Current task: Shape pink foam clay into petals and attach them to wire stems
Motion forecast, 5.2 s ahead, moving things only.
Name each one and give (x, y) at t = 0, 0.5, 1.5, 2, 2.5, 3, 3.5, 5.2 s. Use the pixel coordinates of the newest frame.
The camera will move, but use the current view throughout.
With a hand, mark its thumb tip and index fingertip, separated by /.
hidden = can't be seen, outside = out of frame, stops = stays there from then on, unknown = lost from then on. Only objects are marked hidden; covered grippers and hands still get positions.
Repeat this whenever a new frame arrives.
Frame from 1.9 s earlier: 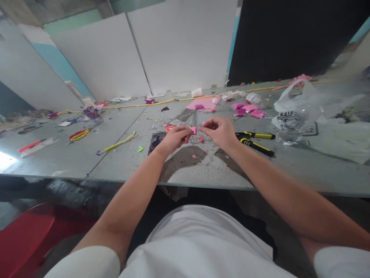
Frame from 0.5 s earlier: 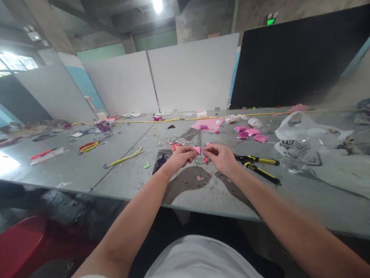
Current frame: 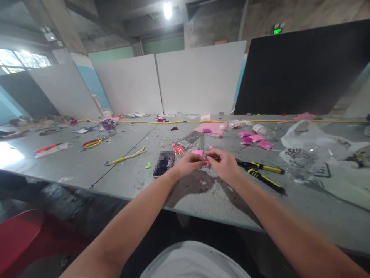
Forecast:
left hand: (209, 164)/(204, 167) (206, 161)/(202, 164) (207, 162)/(202, 166) (206, 162)/(202, 164) (206, 161)/(203, 164) (205, 159)/(201, 162) (164, 165)/(165, 154) (163, 162)/(158, 154)
right hand: (207, 158)/(204, 157) (205, 160)/(204, 160) (206, 160)/(204, 161) (210, 159)/(205, 158) (208, 157)/(205, 158) (210, 156)/(208, 158) (213, 150)/(214, 153) (210, 159)/(210, 159)

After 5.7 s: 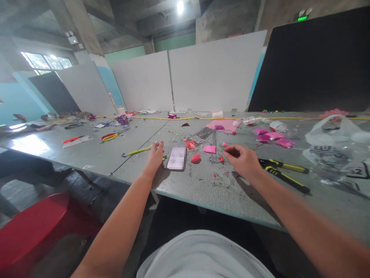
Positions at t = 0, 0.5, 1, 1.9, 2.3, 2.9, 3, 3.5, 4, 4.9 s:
left hand: (162, 141)/(163, 146) (165, 144)/(164, 144) (232, 146)/(229, 151) (229, 153)/(224, 157) (229, 150)/(225, 154) (231, 153)/(224, 157) (231, 156)/(224, 159) (233, 152)/(226, 158) (215, 168)/(217, 167) (219, 163)/(221, 163)
right hand: (225, 153)/(225, 153) (225, 149)/(225, 151) (232, 145)/(232, 147) (227, 151)/(225, 150) (228, 151)/(224, 145) (226, 154)/(225, 149) (227, 156)/(227, 150) (231, 150)/(231, 146) (239, 146)/(237, 149) (236, 145)/(236, 148)

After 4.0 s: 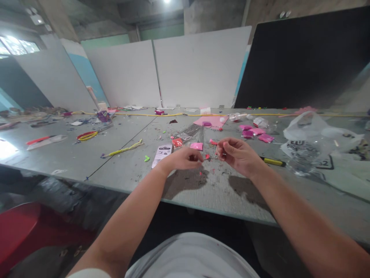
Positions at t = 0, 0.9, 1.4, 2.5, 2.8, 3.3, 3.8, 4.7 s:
left hand: (201, 166)/(203, 165) (205, 161)/(206, 161) (206, 156)/(207, 151) (208, 158)/(209, 152) (207, 161)/(210, 154) (206, 167)/(213, 159) (206, 164)/(208, 163) (196, 163)/(201, 160)
right hand: (223, 143)/(221, 146) (220, 142)/(221, 145) (212, 155)/(210, 153) (209, 156)/(209, 153) (208, 160)/(211, 156) (205, 161)/(212, 164) (205, 162)/(217, 164) (223, 146)/(223, 156)

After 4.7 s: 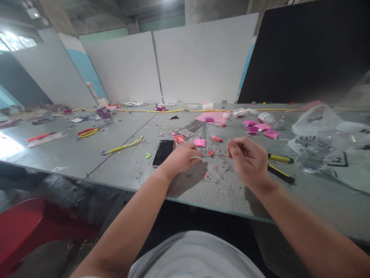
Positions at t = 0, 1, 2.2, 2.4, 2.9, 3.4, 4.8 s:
left hand: (198, 160)/(204, 157) (206, 158)/(204, 145) (213, 249)/(224, 252) (215, 249)/(227, 257) (166, 212)/(162, 218) (161, 204)/(162, 206) (217, 149)/(214, 154)
right hand: (229, 142)/(229, 153) (208, 153)/(206, 153) (212, 149)/(214, 153) (212, 150)/(214, 153) (212, 151)/(212, 153) (212, 149)/(209, 149) (216, 149)/(213, 151)

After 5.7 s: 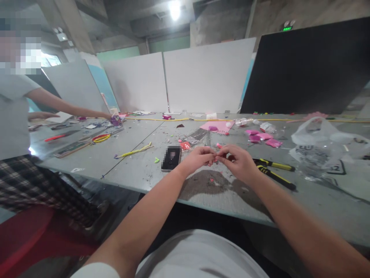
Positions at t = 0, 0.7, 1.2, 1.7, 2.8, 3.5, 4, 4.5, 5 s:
coral clay rose on wire stem: (215, 160) (215, 160) (215, 160) (215, 160) (219, 161) (239, 194) (240, 200) (238, 217) (237, 216)
left hand: (219, 157)/(215, 160) (219, 162)/(215, 165) (220, 164)/(216, 167) (210, 169)/(214, 168) (220, 164)/(219, 163) (241, 204)/(241, 196) (243, 213)/(245, 205) (251, 246)/(250, 231) (245, 230)/(244, 224)
right hand: (217, 156)/(218, 158) (218, 160)/(216, 162) (217, 163)/(220, 163) (222, 156)/(225, 157) (232, 146)/(233, 147) (243, 205)/(238, 189) (243, 210)/(243, 193) (239, 227)/(240, 207) (238, 214)/(244, 207)

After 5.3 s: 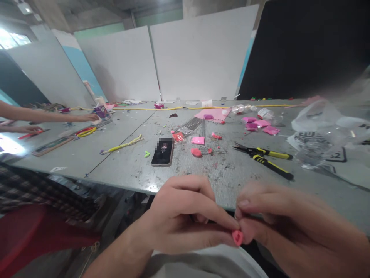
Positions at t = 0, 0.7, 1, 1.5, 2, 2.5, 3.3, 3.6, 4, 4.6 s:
coral clay lump: (197, 153) (197, 153) (197, 153) (197, 153) (193, 153) (191, 152) (194, 177) hidden hidden hidden
coral clay rose on wire stem: (238, 237) (236, 232) (235, 229) (217, 201) (180, 168) (181, 166) (195, 163) hidden hidden hidden
left hand: (245, 252)/(242, 237) (240, 246)/(242, 233) (238, 240)/(244, 229) (216, 206)/(217, 200) (181, 169)/(180, 170) (183, 168)/(181, 169) (196, 164)/(196, 166) (202, 176)/(202, 179) (201, 180)/(205, 180) (211, 188)/(219, 183)
right hand: (235, 222)/(242, 219) (236, 218)/(242, 218) (240, 217)/(245, 217) (243, 165)/(244, 165) (193, 149)/(194, 153) (192, 152)/(189, 152) (204, 170)/(204, 162) (205, 179)/(202, 173) (208, 180)/(209, 173) (225, 182)/(225, 177)

